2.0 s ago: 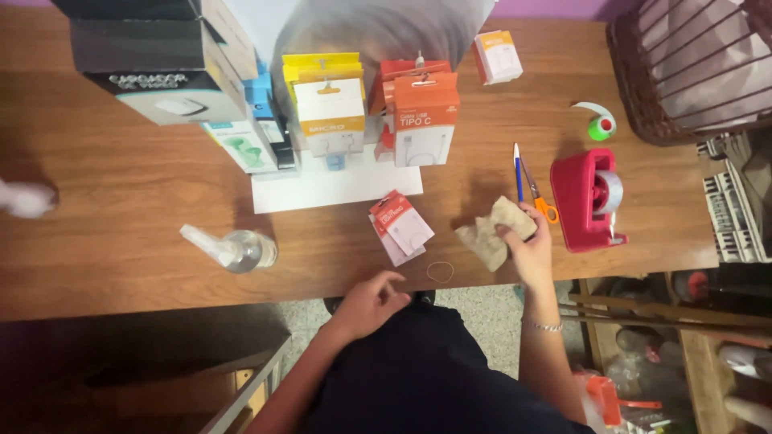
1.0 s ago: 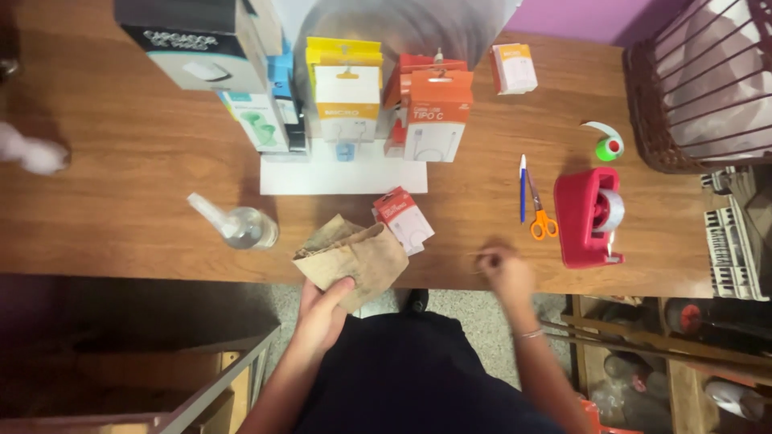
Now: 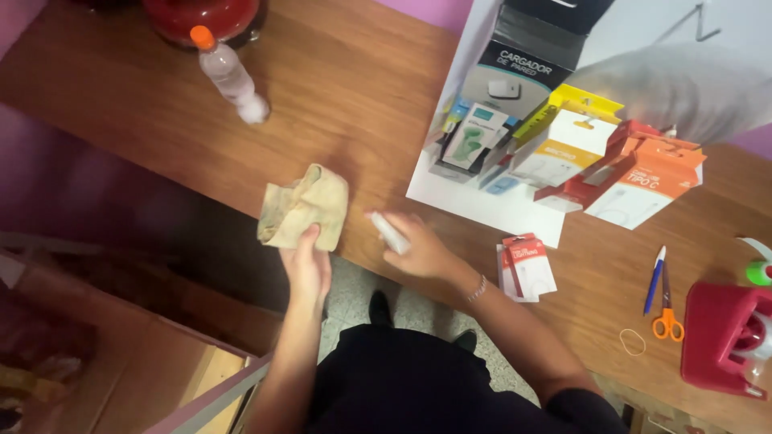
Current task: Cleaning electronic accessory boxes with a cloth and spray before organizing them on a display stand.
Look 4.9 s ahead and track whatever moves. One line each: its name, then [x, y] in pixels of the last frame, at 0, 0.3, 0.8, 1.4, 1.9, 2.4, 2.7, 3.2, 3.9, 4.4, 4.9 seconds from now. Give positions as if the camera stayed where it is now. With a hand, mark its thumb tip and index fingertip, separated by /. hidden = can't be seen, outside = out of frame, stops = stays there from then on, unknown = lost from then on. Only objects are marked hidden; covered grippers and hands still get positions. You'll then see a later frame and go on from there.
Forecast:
beige cloth: [304, 210] [342, 205] [366, 216] [322, 264] [501, 269] [612, 288] [577, 253] [656, 286] [600, 277] [575, 320] [579, 286]
clear spray bottle: [398, 241] [408, 249] [428, 243] [454, 257] stops
Lightning cable box with red tab: [530, 266] [530, 266] [530, 266] [528, 266] [549, 278] [614, 258] [590, 295] [612, 319] [615, 318] [635, 300] [613, 335]
left hand: [316, 219]/[291, 198] [342, 214]/[331, 192] [364, 219]/[354, 202] [355, 258]/[319, 245] [518, 296]/[495, 271] [623, 321]/[633, 288] [593, 287]/[589, 254] [651, 308]/[647, 294] [600, 279]/[602, 293] [584, 312]/[583, 324] [585, 277]/[559, 278]
right hand: [383, 260]/[379, 215] [387, 260]/[384, 231] [404, 248]/[410, 233] [542, 274]/[561, 250] [553, 305]/[563, 287] [639, 304]/[629, 272] [623, 342]/[617, 281] [640, 328]/[614, 277] [675, 366]/[629, 298] [680, 307]/[689, 289] [648, 331]/[649, 309]

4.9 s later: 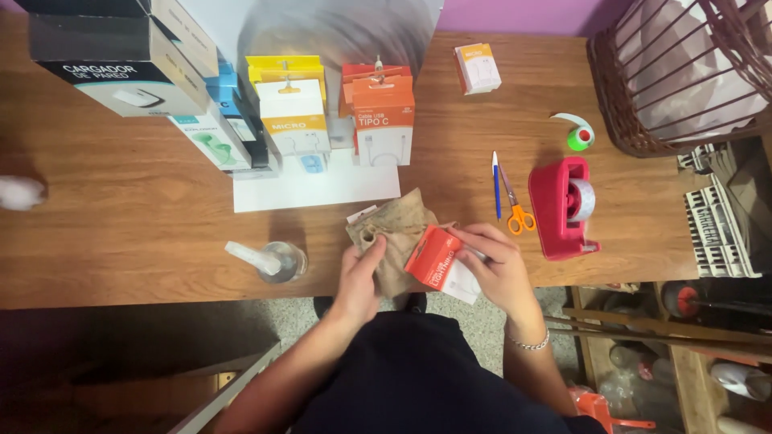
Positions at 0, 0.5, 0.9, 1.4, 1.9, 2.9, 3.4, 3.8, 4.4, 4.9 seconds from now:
beige cloth: [396, 235] [425, 266] [408, 271] [407, 263] [399, 234] [356, 233] [335, 228] [326, 221] [354, 216] [358, 231]
Lightning cable box with red tab: [444, 264] [453, 221] [433, 228] [440, 249] [457, 235] [437, 254] [433, 300] [437, 297] [457, 203] [408, 233]
left hand: [390, 227]/[383, 233] [422, 247]/[434, 249] [397, 239]/[411, 244] [390, 239]/[407, 243] [404, 250]/[410, 245] [337, 238]/[346, 224] [316, 234]/[321, 218] [306, 224]/[312, 207] [351, 229]/[354, 214] [351, 242]/[360, 232]
right hand: [456, 251]/[452, 231] [480, 214]/[478, 197] [448, 225]/[464, 199] [444, 264]/[455, 236] [440, 257]/[459, 208] [458, 246]/[457, 207] [435, 264]/[427, 260] [454, 256]/[442, 262] [463, 224]/[474, 198] [417, 255]/[431, 223]

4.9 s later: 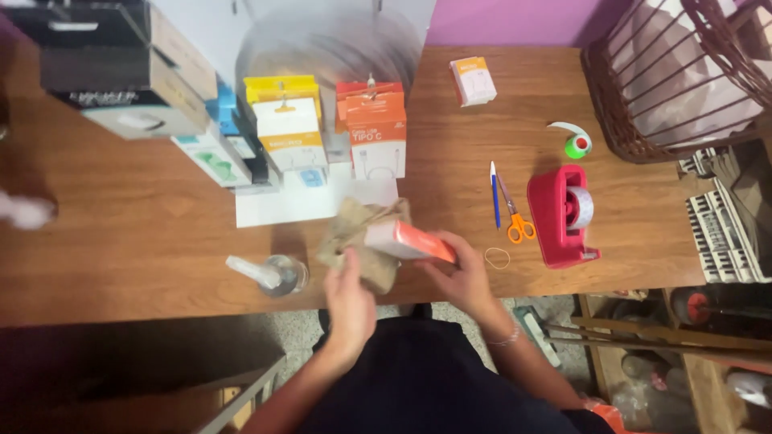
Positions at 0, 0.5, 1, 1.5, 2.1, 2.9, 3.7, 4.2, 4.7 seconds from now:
beige cloth: [359, 241] [332, 268] [296, 291] [227, 292] [138, 299] [224, 227] [312, 188] [323, 236] [360, 247]
Lightning cable box with red tab: [409, 242] [467, 192] [437, 199] [437, 199] [437, 199] [418, 123] [413, 86] stops
Lightning cable box with white tab: [379, 253] [379, 253] [379, 253] [379, 253] [379, 253] [379, 253] [369, 256] [388, 251] [400, 251]
white display stand with hanging boxes: [306, 136] [306, 136] [299, 136] [293, 140] [169, 136] [176, 135] stops
left hand: [352, 253]/[361, 243] [306, 277]/[322, 259] [257, 310]/[279, 272] [189, 317]/[211, 285] [82, 325]/[107, 284] [215, 257]/[176, 239] [278, 194]/[285, 169] [299, 239]/[306, 228] [331, 236]/[351, 234]
right hand: [418, 265]/[431, 232] [474, 183]/[483, 159] [389, 194]/[394, 156] [358, 167]/[375, 138] [271, 143]/[256, 124] [400, 141]/[424, 120] [364, 260]/[359, 216] [385, 271]/[409, 223] [399, 240]/[395, 231]

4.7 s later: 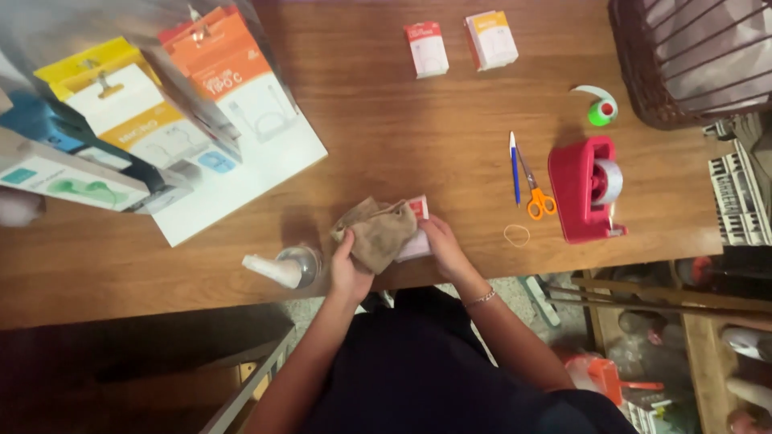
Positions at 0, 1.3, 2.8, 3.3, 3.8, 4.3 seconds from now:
beige cloth: [376, 231] [383, 268] [361, 236] [358, 235] [372, 232] [345, 268]
Lightning cable box with white tab: [414, 229] [432, 239] [407, 254] [399, 269] [456, 283] [428, 283]
left hand: [347, 222]/[366, 217] [393, 304]/[405, 269] [367, 260]/[374, 265] [361, 249]/[362, 259] [345, 239]/[360, 230] [352, 303]/[347, 293]
right hand: [416, 221]/[410, 211] [430, 286]/[444, 205] [390, 289]/[396, 243] [385, 309]/[386, 254] [522, 332]/[437, 262] [459, 336]/[429, 263]

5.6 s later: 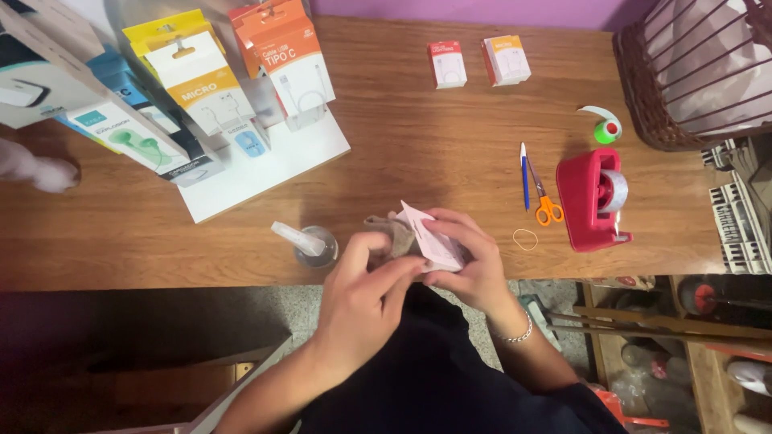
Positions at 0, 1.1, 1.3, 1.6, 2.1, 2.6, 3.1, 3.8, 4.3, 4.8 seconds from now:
beige cloth: [396, 237] [409, 270] [407, 264] [402, 248] [418, 232] [423, 269] [418, 284] [485, 220] [499, 251] [529, 205]
Lightning cable box with white tab: [432, 239] [430, 225] [445, 216] [457, 225] [464, 225] [453, 205] [409, 233] [417, 220] [418, 190] [511, 215]
left hand: [418, 262]/[423, 263] [399, 235]/[405, 229] [404, 241]/[409, 228] [402, 233]/[406, 218] [440, 265]/[452, 256] [399, 237]/[405, 225] [419, 245]/[415, 230] [405, 216]/[408, 195] [420, 189]/[405, 177] [527, 231]/[498, 203]
right hand: [421, 285]/[427, 222] [451, 261]/[427, 227] [476, 208]/[459, 183] [492, 208]/[461, 209] [492, 203]/[473, 219] [482, 185]/[461, 190] [441, 217]/[420, 213] [447, 222]/[537, 169] [490, 276]/[493, 275] [531, 195]/[528, 165]

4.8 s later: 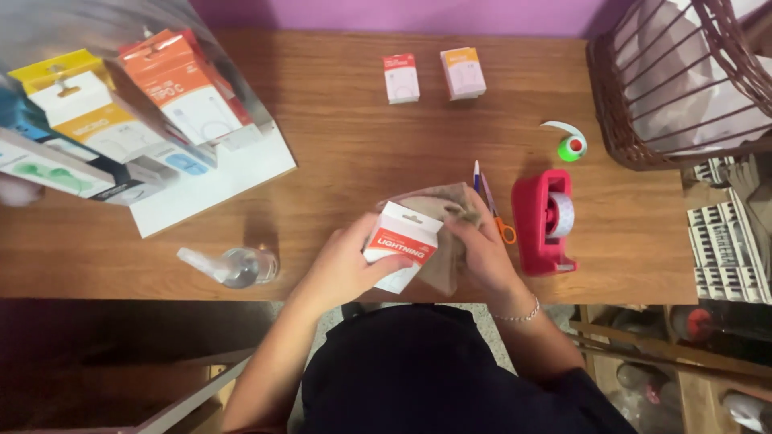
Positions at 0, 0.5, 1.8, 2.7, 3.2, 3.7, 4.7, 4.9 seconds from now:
beige cloth: [443, 231] [429, 248] [423, 223] [431, 232] [396, 247] [417, 226] [506, 247] [509, 247]
Lightning cable box with white tab: [401, 246] [387, 252] [389, 252] [367, 225] [353, 196] [383, 194] [396, 71] [398, 76]
left hand: [411, 265]/[392, 233] [403, 265]/[386, 235] [399, 268]/[381, 245] [369, 241]/[362, 193] [350, 196]/[336, 168] [390, 209]/[371, 186] [386, 57]/[378, 68] [391, 54]/[383, 69]
right hand: [444, 221]/[444, 190] [431, 233]/[406, 201] [411, 235]/[396, 192] [450, 216]/[448, 181] [402, 236]/[388, 197] [440, 182]/[419, 165] [554, 231]/[537, 219] [559, 231]/[540, 217]

